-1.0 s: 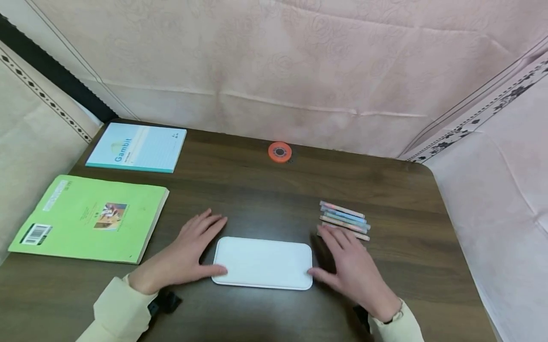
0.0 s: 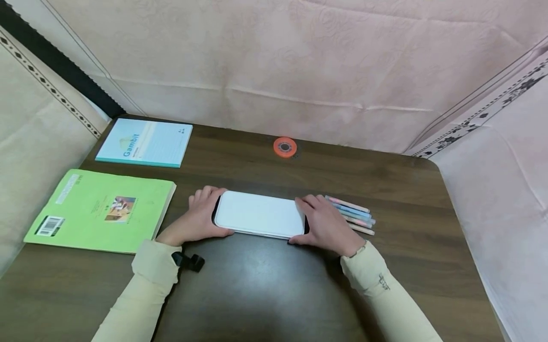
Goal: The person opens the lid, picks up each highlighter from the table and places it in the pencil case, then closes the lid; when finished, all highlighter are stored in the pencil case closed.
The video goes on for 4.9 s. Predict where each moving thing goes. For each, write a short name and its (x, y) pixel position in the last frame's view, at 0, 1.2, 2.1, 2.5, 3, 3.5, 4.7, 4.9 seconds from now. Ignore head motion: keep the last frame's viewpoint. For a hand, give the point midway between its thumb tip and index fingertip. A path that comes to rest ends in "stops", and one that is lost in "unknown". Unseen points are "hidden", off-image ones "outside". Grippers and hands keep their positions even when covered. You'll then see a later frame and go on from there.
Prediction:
peach-pink highlighter: (348, 204) (348, 204) (348, 204) (346, 202) (345, 191) (292, 198) (272, 199) (272, 199)
right hand: (291, 221) (303, 190) (358, 201) (362, 208) (361, 198) (305, 201) (297, 199) (322, 193)

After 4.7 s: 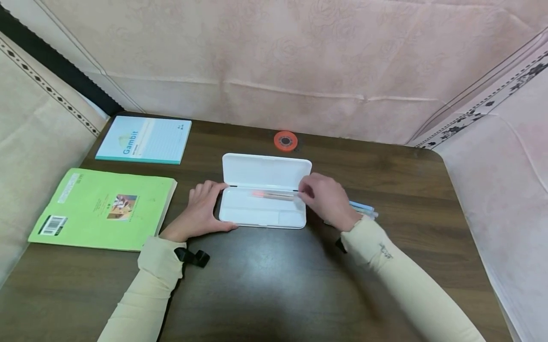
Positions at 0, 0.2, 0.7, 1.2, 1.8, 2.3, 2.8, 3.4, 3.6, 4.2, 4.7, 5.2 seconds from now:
blue highlighter: (355, 204) (355, 204) (355, 204) (349, 201) (329, 188) (284, 194) (275, 200) stops
right hand: (299, 194) (323, 187) (358, 203) (357, 204) (340, 191) (292, 198) (280, 203) (284, 201) (302, 195) (364, 206) (371, 212) (371, 208)

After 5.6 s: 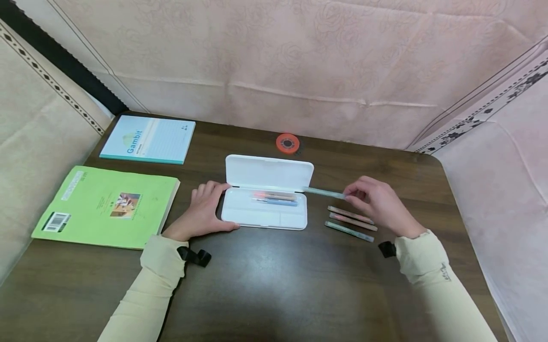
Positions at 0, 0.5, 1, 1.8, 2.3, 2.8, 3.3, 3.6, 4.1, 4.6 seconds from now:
teal highlighter: (325, 193) (280, 201) (276, 203) stops
beige-orange highlighter: (351, 215) hidden hidden hidden (351, 215) (351, 214) (344, 207) (319, 197) (279, 200) (274, 202)
right hand: (343, 198) (299, 203) (294, 206) (325, 205) (365, 218) (367, 220) (362, 214) (338, 203) (297, 203) (293, 203)

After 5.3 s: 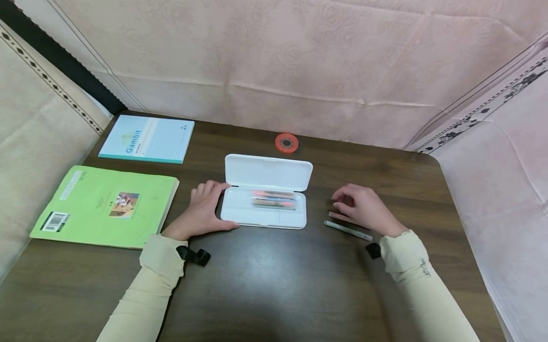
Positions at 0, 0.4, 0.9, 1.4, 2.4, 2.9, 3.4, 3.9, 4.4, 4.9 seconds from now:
pink highlighter: (345, 219) (345, 219) (351, 219) (341, 206) (257, 212) (257, 217) stops
green highlighter: (348, 230) (348, 230) (348, 230) (348, 230) (348, 230) (348, 230) (347, 230) (347, 231) (346, 229) (341, 221)
right hand: (332, 203) (364, 213) (365, 225) (356, 214) (271, 213) (281, 212) (320, 213) (359, 234) (359, 236) (356, 228)

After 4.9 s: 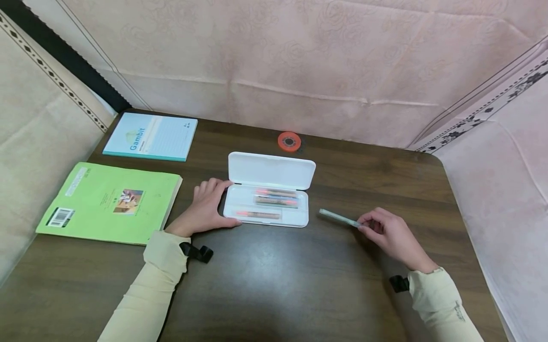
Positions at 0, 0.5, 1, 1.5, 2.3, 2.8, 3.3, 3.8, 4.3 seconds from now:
green highlighter: (342, 219) (294, 207) (263, 207) (257, 208) stops
right hand: (358, 227) (313, 212) (278, 209) (270, 212) (283, 197) (312, 167) (312, 163) (313, 184) (310, 207)

